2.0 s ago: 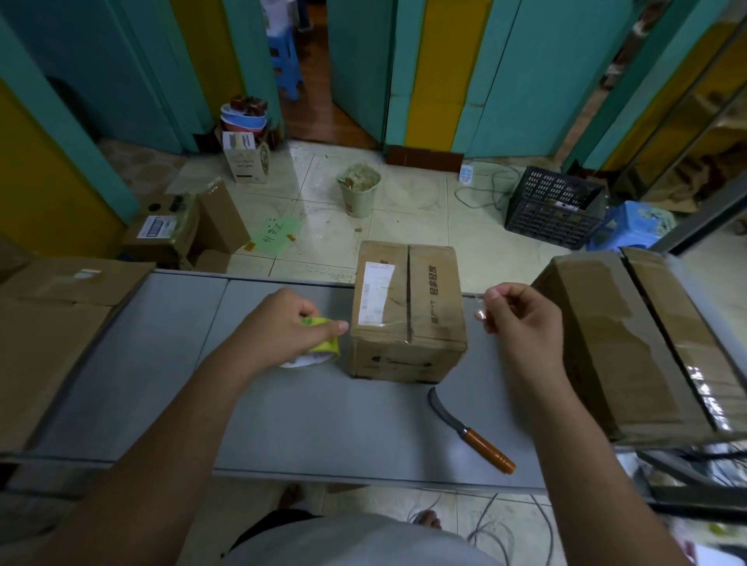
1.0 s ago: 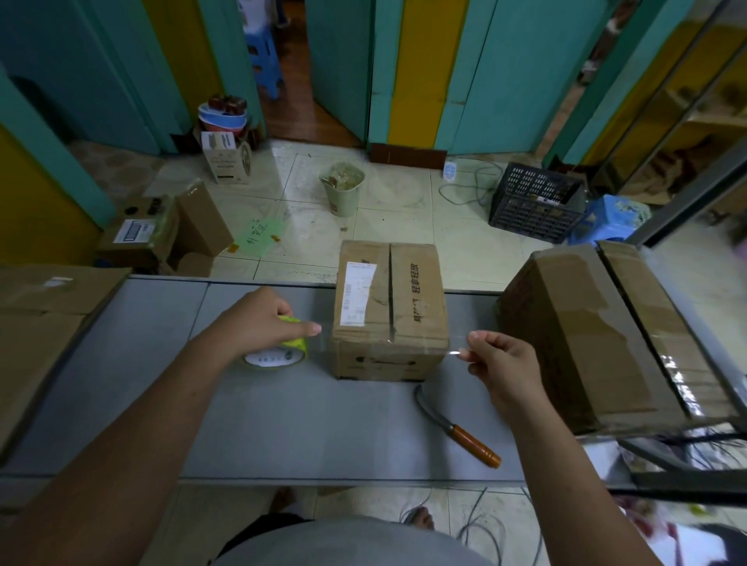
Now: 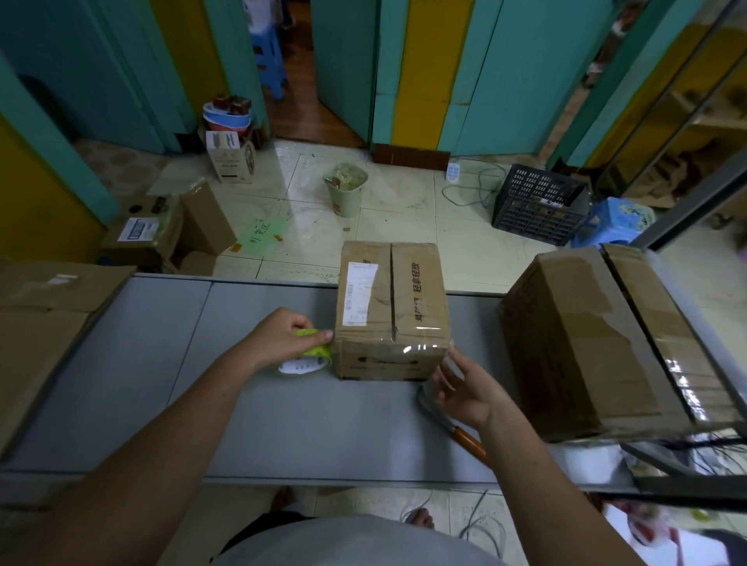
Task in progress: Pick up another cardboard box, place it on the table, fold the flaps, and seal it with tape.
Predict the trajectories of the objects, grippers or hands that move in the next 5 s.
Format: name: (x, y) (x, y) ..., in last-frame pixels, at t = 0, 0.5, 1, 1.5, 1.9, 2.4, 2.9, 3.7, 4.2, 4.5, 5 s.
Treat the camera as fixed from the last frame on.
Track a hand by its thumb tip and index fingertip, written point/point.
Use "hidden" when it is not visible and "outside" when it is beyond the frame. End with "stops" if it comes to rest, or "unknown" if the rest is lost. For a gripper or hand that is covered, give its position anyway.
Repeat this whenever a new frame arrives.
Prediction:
cardboard box with white label and black print: (392, 310) (379, 299) (376, 294) (377, 297) stops
yellow-green roll of clear tape: (305, 352) (359, 391) (360, 391) (354, 396) (357, 394) (355, 394) (345, 400) (340, 398) (338, 394) (330, 392) (244, 383)
curved knife with orange handle: (458, 434) (458, 434) (458, 434) (458, 434) (458, 434) (458, 425) (403, 393) (410, 405) (448, 433) stops
left hand: (331, 334)/(308, 349) (373, 355)/(346, 379) (368, 362)/(360, 365) (370, 362)/(334, 315) (375, 362)/(369, 317) (365, 366)/(368, 317) (367, 381)/(365, 321) (360, 377)/(366, 316) (359, 375)/(369, 316) (353, 377)/(362, 318) (272, 395)/(273, 334)
right hand: (444, 346)/(433, 351) (443, 289)/(437, 300) (371, 338)/(385, 311) (368, 354)/(387, 318) (451, 349)/(451, 341) (464, 444)/(465, 444) (418, 410)/(412, 404) (425, 421)/(421, 423) (463, 446)/(462, 431) (422, 353)/(419, 331) (398, 342)/(391, 325)

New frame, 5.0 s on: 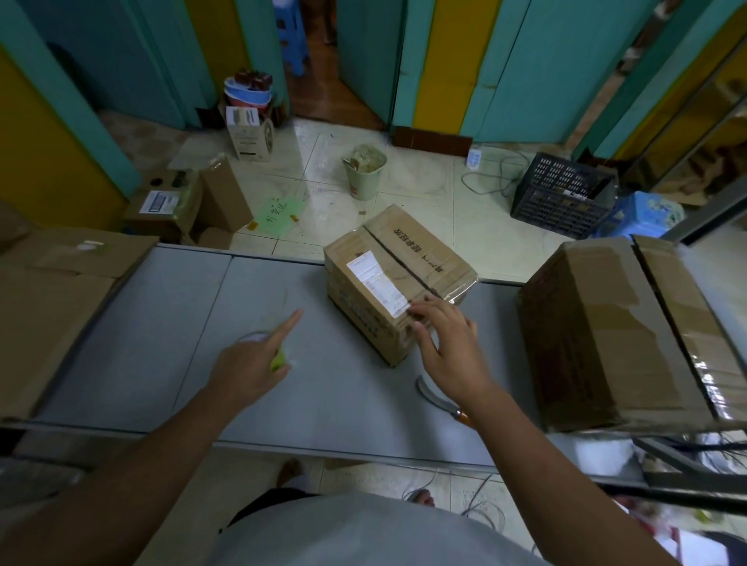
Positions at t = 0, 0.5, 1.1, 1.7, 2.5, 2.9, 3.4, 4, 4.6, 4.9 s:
left hand: (288, 368)/(292, 309) (331, 337)/(330, 312) (384, 327)/(394, 316) (339, 293)/(359, 295) (377, 322)/(384, 307) (387, 322)/(392, 308) (364, 322)/(370, 300) (347, 324)/(345, 308) stops
right hand: (417, 323)/(411, 306) (424, 326)/(412, 307) (450, 301)/(438, 287) (438, 314)/(440, 304) (425, 327)/(423, 310) (416, 327)/(414, 309) (443, 330)/(442, 307) (455, 335)/(459, 323) (457, 335)/(460, 328) (469, 337)/(462, 327)

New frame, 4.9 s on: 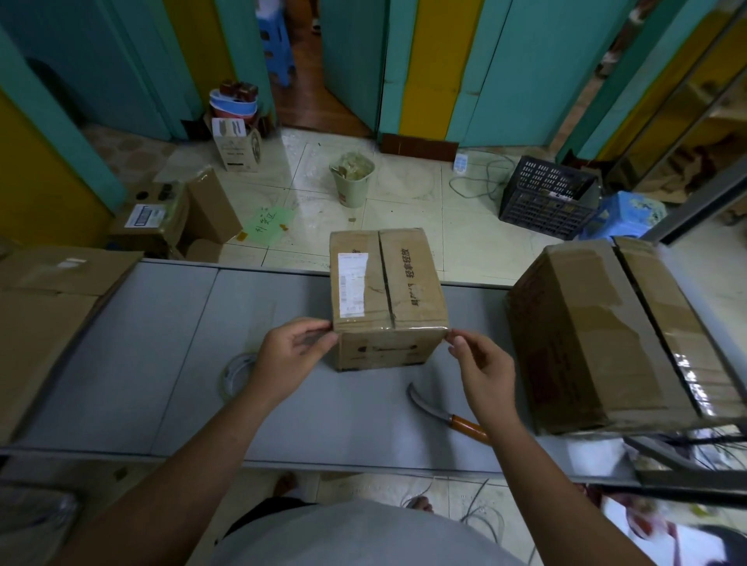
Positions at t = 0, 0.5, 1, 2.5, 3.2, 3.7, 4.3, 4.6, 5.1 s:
cardboard box with white label and black print: (389, 299) (388, 299) (385, 295) (379, 279) (371, 284) (389, 299) (490, 316) (493, 327) (488, 324)
left hand: (334, 333)/(335, 318) (337, 345)/(339, 321) (331, 334)/(329, 316) (307, 266)/(314, 265) (314, 293)/(312, 280) (332, 292)/(332, 264) (457, 312)/(445, 297) (470, 330)/(448, 313) (450, 304)/(435, 287)
right hand: (457, 343)/(450, 333) (445, 347)/(447, 326) (437, 345)/(445, 327) (426, 301)/(417, 307) (491, 305)/(479, 308) (448, 307)/(435, 312) (549, 326)/(549, 323) (545, 351)/(542, 351) (494, 306)/(507, 288)

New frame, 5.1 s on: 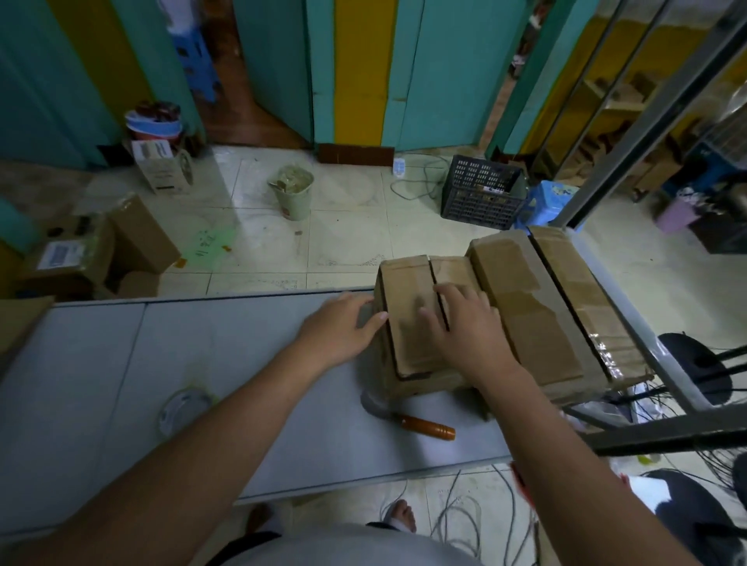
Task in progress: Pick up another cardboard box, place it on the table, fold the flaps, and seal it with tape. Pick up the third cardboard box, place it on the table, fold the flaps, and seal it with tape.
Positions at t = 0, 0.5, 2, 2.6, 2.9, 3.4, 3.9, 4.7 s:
plain cardboard box with barcode sticker: (19, 323) (19, 323) outside outside outside (33, 245) (127, 263) (191, 282)
left hand: (385, 310)/(372, 294) (195, 340)/(161, 316) outside outside outside (2, 300)/outside (89, 296)/(68, 267) (225, 359)/(215, 333)
right hand: (424, 307)/(436, 288) (242, 329)/(242, 289) outside (68, 286)/(69, 282) (202, 224)/(221, 221) (288, 250)/(298, 248) (305, 260)/(348, 249) (261, 248)/(261, 263)

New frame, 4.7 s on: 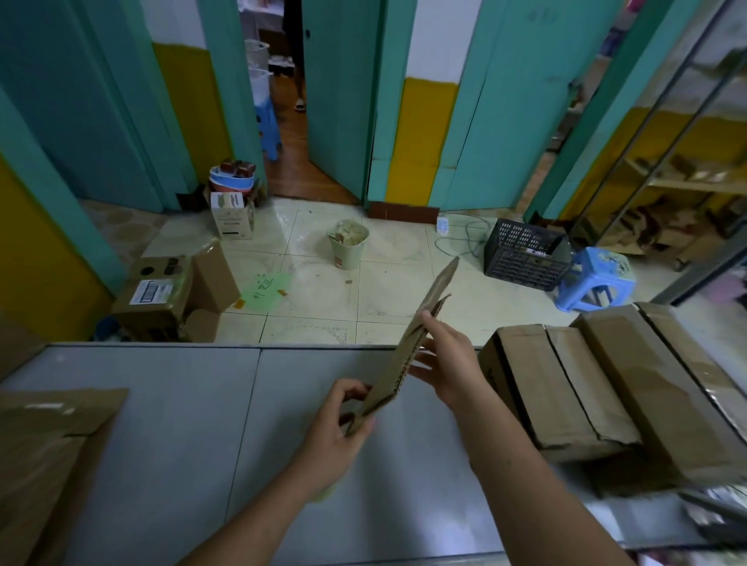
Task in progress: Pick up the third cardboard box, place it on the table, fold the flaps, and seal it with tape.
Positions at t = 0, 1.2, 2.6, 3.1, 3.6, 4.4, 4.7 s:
plain cardboard box with barcode sticker: (405, 348) (413, 384) (407, 378) (411, 378) (411, 383) (421, 389) (414, 385)
left hand: (377, 415)/(365, 389) (371, 383)/(367, 317) (356, 388)/(379, 355) (386, 413)/(365, 359) (371, 399)/(365, 358) (401, 430)/(412, 367) (421, 425)/(402, 368)
right hand: (420, 314)/(408, 325) (447, 364)/(440, 354) (441, 366)/(414, 355) (441, 359)/(440, 336) (431, 335)/(438, 327) (436, 324)/(429, 324) (483, 335)/(481, 315)

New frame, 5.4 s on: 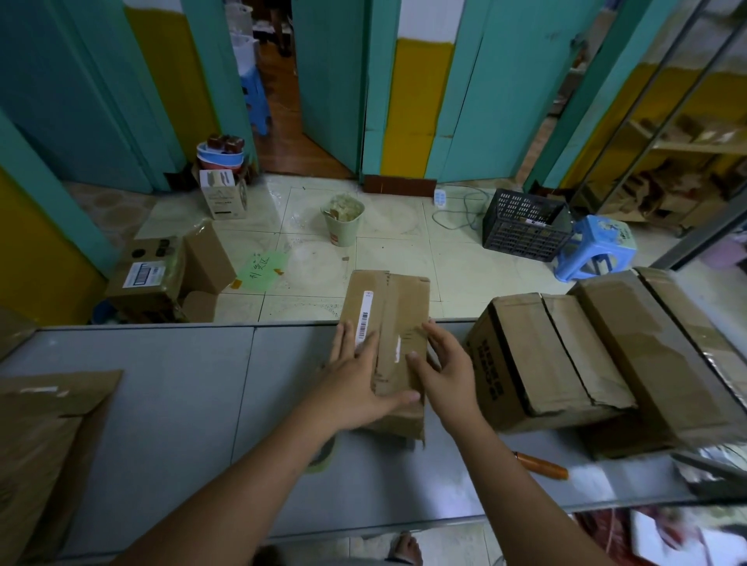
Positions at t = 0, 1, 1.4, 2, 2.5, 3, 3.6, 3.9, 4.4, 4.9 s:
plain cardboard box with barcode sticker: (388, 354) (339, 312) (366, 308) (406, 360) (406, 364) (408, 365) (407, 372) stops
left hand: (422, 391)/(374, 322) (275, 318)/(300, 310) (297, 345)/(324, 344) (361, 348)/(372, 353) (387, 362)/(364, 336) (391, 400)/(371, 325) (381, 399)/(376, 334) (407, 397)/(383, 349) (407, 414)/(393, 364) (400, 407)/(389, 366)
right hand: (411, 357)/(420, 328) (419, 341)/(404, 349) (438, 315)/(402, 318) (450, 345)/(445, 342) (447, 360)/(454, 352) (419, 321)/(428, 276) (404, 362)/(402, 344) (409, 345)/(403, 324) (413, 398)/(429, 360) (411, 391)/(420, 358)

